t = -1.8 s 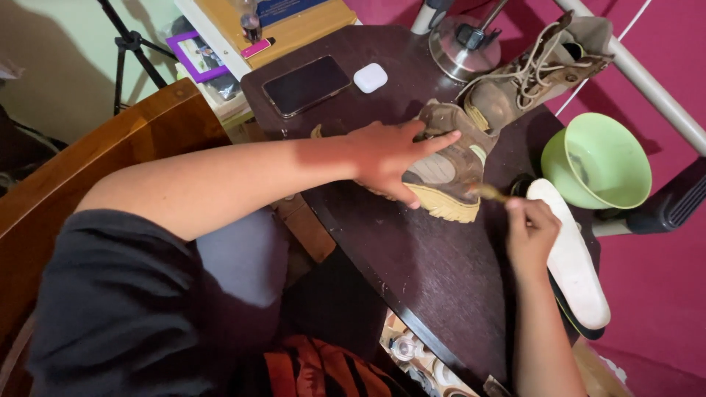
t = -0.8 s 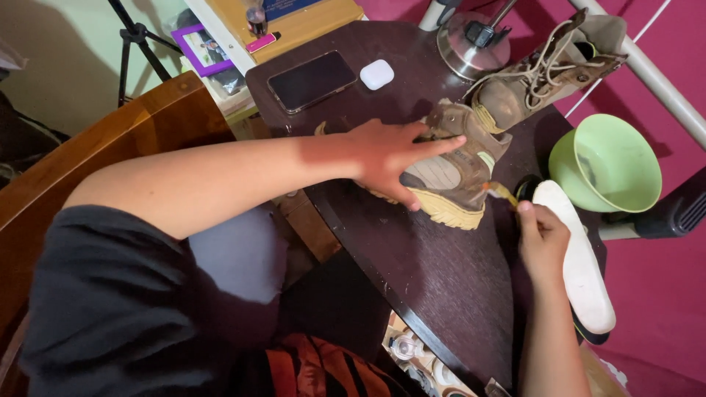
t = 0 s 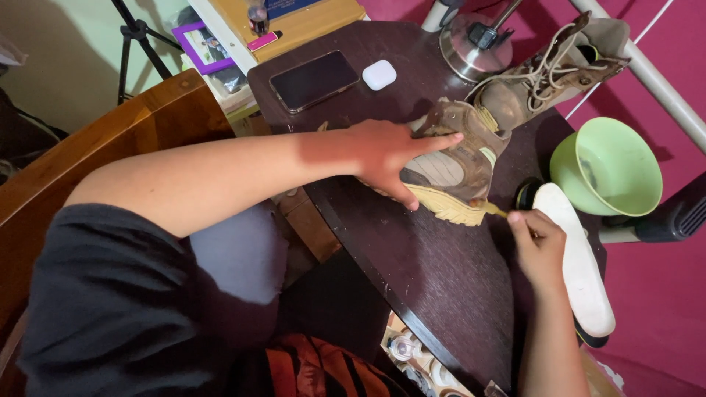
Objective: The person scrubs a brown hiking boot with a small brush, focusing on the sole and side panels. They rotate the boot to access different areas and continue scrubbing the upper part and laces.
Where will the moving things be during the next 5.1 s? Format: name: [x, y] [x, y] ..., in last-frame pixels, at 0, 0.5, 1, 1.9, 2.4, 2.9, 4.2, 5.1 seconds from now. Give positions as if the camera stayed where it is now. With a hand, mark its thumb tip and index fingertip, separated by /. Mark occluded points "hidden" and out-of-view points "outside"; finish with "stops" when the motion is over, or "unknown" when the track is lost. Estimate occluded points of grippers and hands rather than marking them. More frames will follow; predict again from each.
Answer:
unlaced brown hiking boot: [432, 170] [433, 171] [422, 187] [429, 207] [430, 208] [428, 213] [422, 223] [423, 230]
yellow toothbrush: [495, 211] [512, 196] [484, 212] [494, 225] [496, 222] [472, 226] [484, 225] [485, 220]
left hand: [416, 214]/[461, 134] [417, 210]/[461, 134] [400, 230]/[450, 156] [425, 259]/[476, 203] [443, 267]/[475, 195] [432, 246]/[490, 176] [457, 221]/[488, 201] [473, 189]/[464, 202]
right hand: [512, 213]/[506, 225] [536, 207]/[532, 213] [497, 212]/[496, 210] [507, 221]/[508, 215] [510, 218]/[513, 213] [487, 224]/[494, 221] [502, 226]/[502, 218] [501, 217]/[495, 219]

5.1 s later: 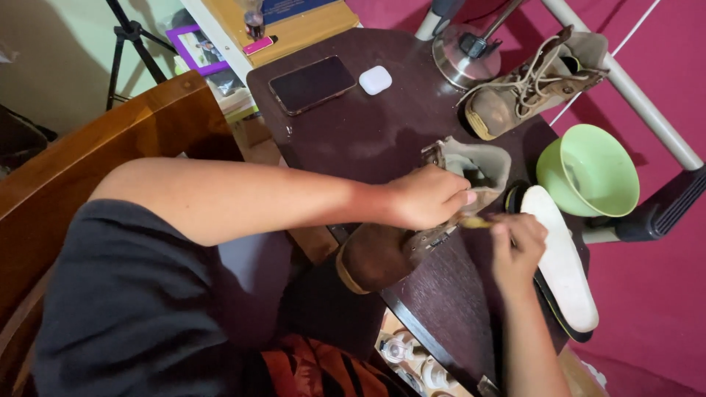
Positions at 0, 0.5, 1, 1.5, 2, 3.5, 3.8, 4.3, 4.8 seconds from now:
unlaced brown hiking boot: [421, 232] [421, 237] [420, 236] [421, 237] [420, 236] [424, 216] [423, 216] [424, 208] [417, 220]
yellow toothbrush: [480, 223] [509, 221] [479, 233] [481, 236] [475, 239] [485, 241] [482, 240] [510, 229] [472, 228]
left hand: [469, 193]/[460, 205] [479, 203]/[463, 215] [478, 200]/[464, 212] [478, 205]/[463, 217] [482, 204]/[459, 218] [451, 266]/[437, 234] [441, 266]/[438, 235] [421, 239]/[467, 203] [472, 202]/[450, 220]
right hand: [495, 219]/[488, 222] [535, 215]/[524, 234] [493, 237]/[489, 235] [486, 243]/[502, 241] [482, 243]/[497, 237] [486, 244]/[522, 239] [487, 244]/[522, 239] [531, 233]/[524, 235] [484, 233]/[487, 226]

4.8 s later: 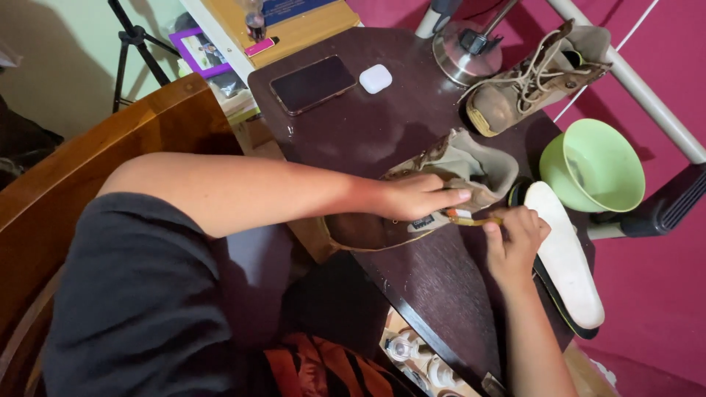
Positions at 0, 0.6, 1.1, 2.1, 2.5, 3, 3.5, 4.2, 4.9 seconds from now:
unlaced brown hiking boot: [419, 213] [421, 199] [419, 200] [417, 186] [416, 184] [412, 188] [415, 190] stops
yellow toothbrush: [474, 221] [518, 212] [498, 209] [456, 209] [456, 204] [458, 199] [473, 201] [477, 198] [482, 198]
left hand: [473, 193]/[452, 212] [447, 227]/[487, 183] [460, 174]/[452, 198] [475, 137]/[462, 161] [455, 159]/[434, 163] [452, 127]/[445, 147] [466, 143]/[459, 158] [478, 150]/[471, 157] [476, 154]/[473, 165]
right hand: [486, 225]/[490, 218] [524, 223]/[513, 209] [512, 213]/[514, 219] [471, 214]/[476, 212] [480, 214]/[476, 207] [475, 226]/[469, 211] [486, 222]/[480, 203] [488, 220]/[482, 204] [496, 218]/[491, 206]

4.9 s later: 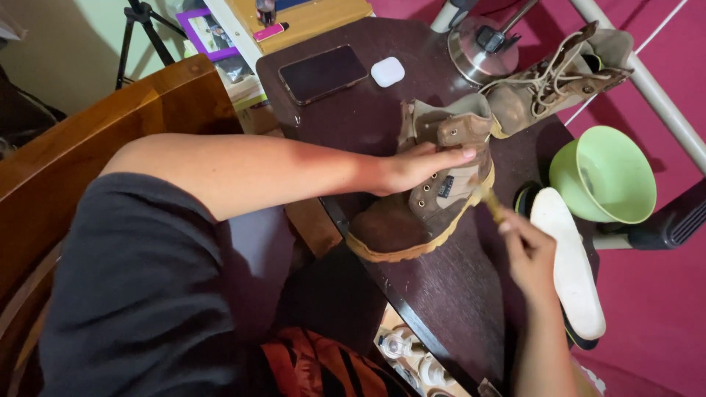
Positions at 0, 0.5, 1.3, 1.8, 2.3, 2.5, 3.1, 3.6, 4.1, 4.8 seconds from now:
yellow toothbrush: [491, 202] [489, 202] [476, 216] [493, 197] [494, 198] [490, 196] [473, 213] [495, 200] [496, 192] [484, 214]
left hand: [494, 157]/[488, 168] [494, 158]/[486, 170] [497, 159]/[490, 167] [505, 172]/[496, 179] [506, 157]/[494, 185] [508, 156]/[493, 187] [513, 162]/[489, 192] [512, 155]/[490, 182] [504, 146]/[487, 173] [504, 165]/[484, 181]
right hand: [504, 223]/[500, 211] [502, 227]/[496, 214] [492, 231]/[485, 219] [499, 220]/[499, 200] [503, 221]/[500, 210] [505, 222]/[502, 214] [487, 236]/[484, 231] [515, 225]/[512, 218] [510, 216]/[508, 206] [512, 230]/[497, 220]

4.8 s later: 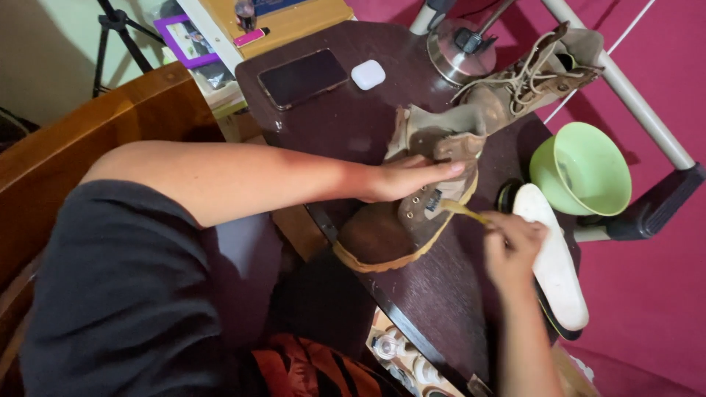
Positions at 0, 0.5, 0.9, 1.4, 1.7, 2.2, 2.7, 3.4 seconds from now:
unlaced brown hiking boot: [415, 202] [416, 201] [415, 202] [388, 177] [385, 177] [383, 177] [417, 167] [460, 145]
yellow toothbrush: [466, 212] [450, 219] [480, 202] [483, 207] [462, 199] [469, 199] [463, 204] [560, 181]
left hand: [478, 163]/[463, 179] [482, 163]/[473, 184] [478, 170]/[470, 185] [410, 134]/[402, 141] [410, 131]/[397, 145] [384, 131]/[392, 122] [457, 118]/[456, 131] [499, 97]/[493, 113]
right hand: [493, 226]/[479, 216] [482, 228]/[468, 219] [503, 215]/[493, 208] [499, 218]/[489, 204] [479, 212]/[473, 200] [480, 210]/[480, 206] [476, 204]/[473, 218] [599, 168]/[571, 193]

